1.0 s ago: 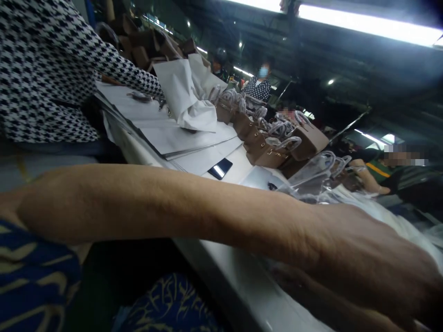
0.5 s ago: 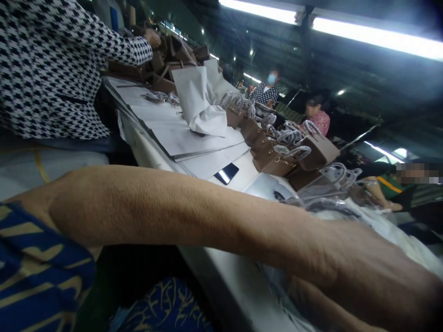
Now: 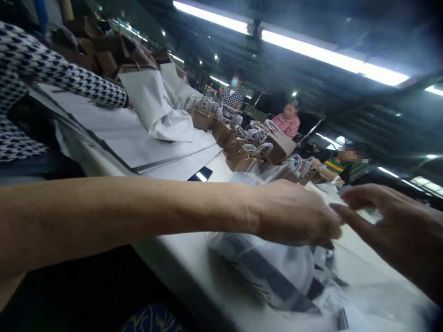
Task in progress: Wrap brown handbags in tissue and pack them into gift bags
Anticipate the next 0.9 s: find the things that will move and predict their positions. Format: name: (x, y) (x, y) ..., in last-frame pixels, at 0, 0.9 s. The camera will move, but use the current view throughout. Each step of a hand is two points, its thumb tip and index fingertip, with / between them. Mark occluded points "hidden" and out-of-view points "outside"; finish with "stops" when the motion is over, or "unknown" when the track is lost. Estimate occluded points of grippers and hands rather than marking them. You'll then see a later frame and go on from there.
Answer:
filled clear gift bag with dudlin lettering: (273, 254) (312, 268)
left hand: (332, 248)/(315, 244) (336, 227)/(314, 221)
right hand: (332, 213)/(335, 192) (313, 195)/(314, 187)

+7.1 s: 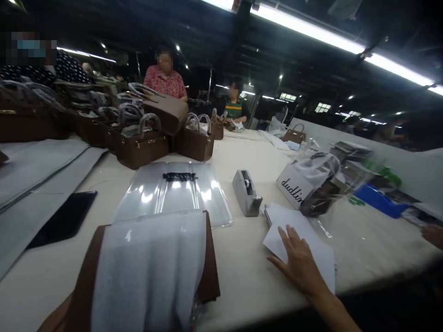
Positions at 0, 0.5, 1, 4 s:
tan cardboard insert with white back: (298, 242) (274, 219) (251, 196) (193, 172)
clear plastic gift bag with black print: (174, 194) (174, 194) (174, 194) (171, 204)

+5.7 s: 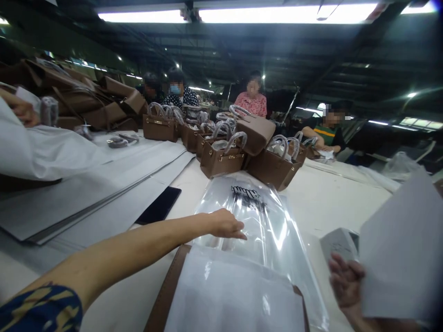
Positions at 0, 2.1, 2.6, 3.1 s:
tan cardboard insert with white back: (405, 254) (243, 221) (268, 228) (304, 238)
clear plastic gift bag with black print: (253, 226) hidden (237, 220) (234, 221)
right hand: (348, 263)/(346, 280) (269, 231)/(263, 227) unknown

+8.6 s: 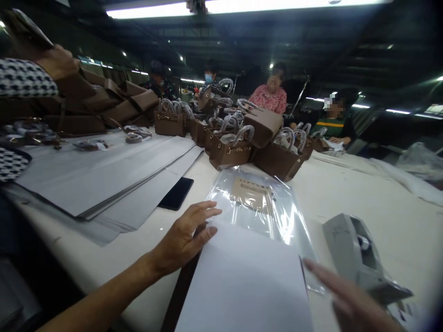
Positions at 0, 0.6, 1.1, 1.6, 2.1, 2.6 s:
tan cardboard insert with white back: (253, 196) (253, 196) (251, 189) (251, 189) (261, 197) (251, 192)
clear plastic gift bag with black print: (256, 210) (253, 204) (251, 201) (249, 200) (254, 206) (253, 206)
white card sheet: (246, 281) (249, 250) stops
left hand: (213, 227)/(220, 212) (237, 233)/(246, 218) (241, 213)/(240, 213) (245, 209)/(235, 208) (217, 190)/(221, 186) (218, 195)/(217, 190)
right hand: (311, 296)/(303, 265) (251, 233)/(251, 228) (257, 207)/(261, 217) (253, 205)/(250, 214) (279, 225)/(280, 225) (305, 240)/(310, 237)

